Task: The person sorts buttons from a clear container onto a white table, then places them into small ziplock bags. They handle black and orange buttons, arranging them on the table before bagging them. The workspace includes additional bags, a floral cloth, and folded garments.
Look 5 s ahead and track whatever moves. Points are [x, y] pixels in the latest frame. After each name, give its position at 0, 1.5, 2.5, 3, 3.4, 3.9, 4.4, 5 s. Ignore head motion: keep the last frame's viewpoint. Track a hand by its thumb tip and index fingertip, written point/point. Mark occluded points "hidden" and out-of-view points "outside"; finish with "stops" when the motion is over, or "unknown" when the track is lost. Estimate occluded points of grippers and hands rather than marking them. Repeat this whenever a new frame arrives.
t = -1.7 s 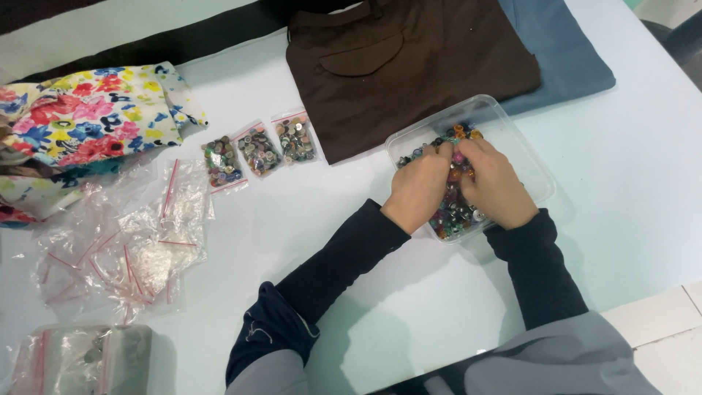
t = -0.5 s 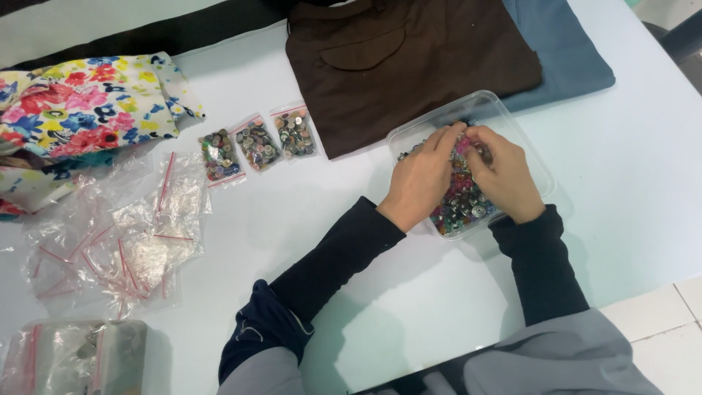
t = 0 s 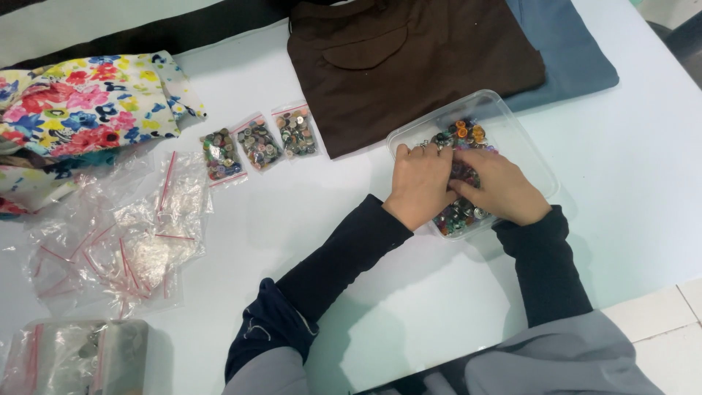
orange button: hidden hidden hidden hidden hidden [385, 164] [315, 214] [330, 213]
orange button: hidden hidden hidden hidden hidden hidden [345, 242] [355, 201]
left hand: [448, 190]/[445, 160] [445, 179]/[445, 163] [443, 181]/[446, 169] [448, 178]/[449, 161] [459, 152]/[460, 139] [392, 170]/[380, 162] [317, 220]/[312, 211] [333, 218]/[330, 209]
right hand: [452, 182]/[450, 157] [459, 178]/[453, 158] [460, 177]/[460, 168] [464, 169]/[460, 162] [469, 147]/[455, 134] [486, 140]/[488, 129] [346, 250]/[339, 238] [356, 206]/[348, 198]

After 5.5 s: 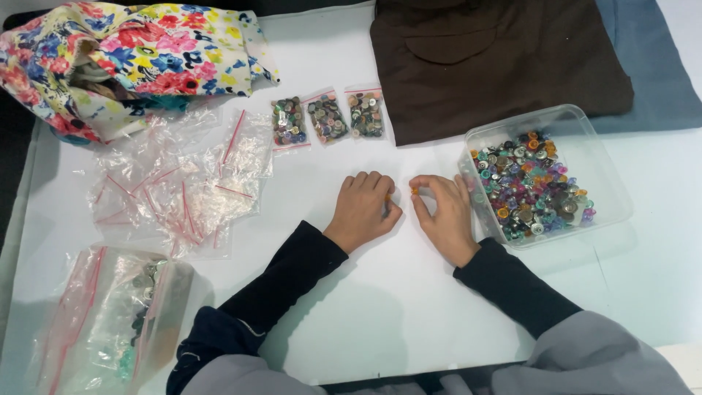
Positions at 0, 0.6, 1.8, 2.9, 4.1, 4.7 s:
left hand: [391, 203]/[391, 193] [446, 185]/[451, 168] [495, 173]/[501, 167] [483, 172]/[482, 171] [480, 169]/[479, 177] [531, 158]/[538, 150]
right hand: [414, 195]/[411, 185] [432, 253]/[431, 251] [530, 183]/[527, 176] [524, 180]/[524, 172] [518, 189]/[513, 176] [538, 164]/[537, 155]

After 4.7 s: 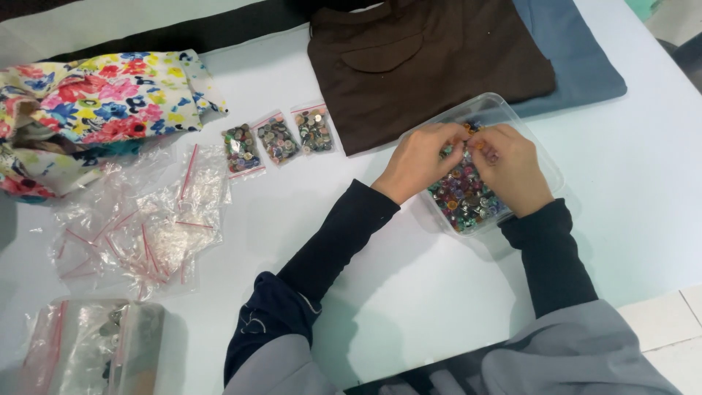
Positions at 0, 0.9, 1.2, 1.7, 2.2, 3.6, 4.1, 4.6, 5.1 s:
orange button: hidden [323, 233] [318, 218] stops
left hand: [461, 146]/[466, 138] [291, 227]/[290, 221] [288, 232]/[290, 224] [291, 234]/[289, 226] [297, 234]/[290, 220] [408, 200]/[408, 179] [450, 210]/[442, 171] [445, 174]/[440, 179] [460, 170]/[457, 160]
right hand: [474, 150]/[471, 142] [316, 238]/[315, 231] [308, 225]/[312, 216] [308, 225]/[313, 215] [329, 219]/[335, 202] [451, 195]/[435, 170] [446, 217]/[449, 171] [469, 184]/[457, 163] [477, 172]/[469, 170]

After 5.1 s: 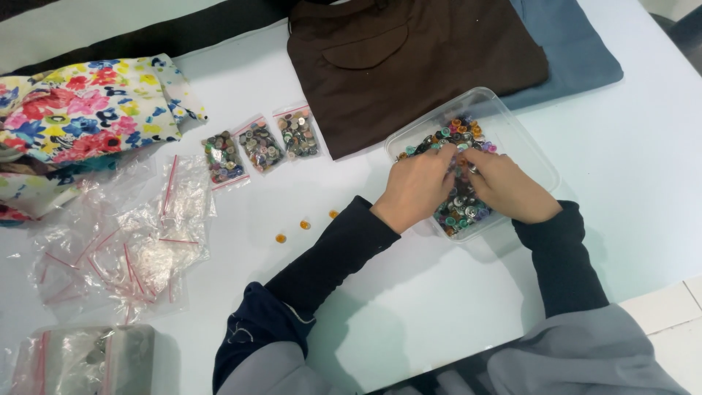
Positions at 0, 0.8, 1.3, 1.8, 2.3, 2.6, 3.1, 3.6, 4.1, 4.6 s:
left hand: [449, 173]/[446, 162] [433, 178]/[435, 177] [438, 181]/[434, 181] [444, 182]/[445, 171] [435, 180]/[446, 169] [430, 172]/[433, 176] [453, 166]/[443, 171] [390, 183]/[391, 167] [336, 247]/[334, 239] [331, 236]/[324, 207]
right hand: [468, 172]/[461, 169] [479, 164]/[456, 136] [464, 177]/[452, 162] [468, 171]/[461, 162] [468, 178]/[462, 166] [467, 178]/[460, 164] [467, 169]/[466, 161] [502, 132]/[489, 122] [351, 247]/[350, 242] [354, 220]/[349, 204]

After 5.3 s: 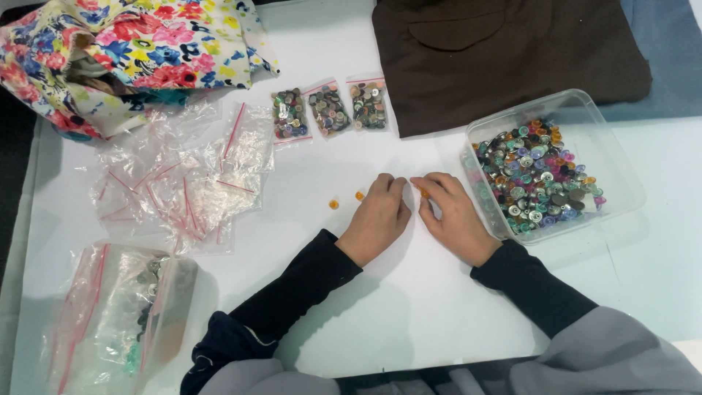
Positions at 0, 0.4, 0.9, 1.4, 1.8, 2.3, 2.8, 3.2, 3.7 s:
left hand: [400, 206]/[401, 184] [398, 208]/[400, 188] [399, 196]/[406, 165] [524, 206]/[526, 174] [497, 172]/[488, 168] [504, 165]/[501, 162] [509, 158]/[514, 157] [510, 157]/[510, 162] [507, 162]/[515, 159]
right hand: [423, 197]/[411, 180] [422, 193]/[413, 179] [429, 199]/[424, 184] [556, 152]/[552, 138] [522, 180]/[509, 164] [516, 183]/[513, 168] [540, 165]/[535, 142] [520, 178]/[513, 171] [519, 185]/[516, 175]

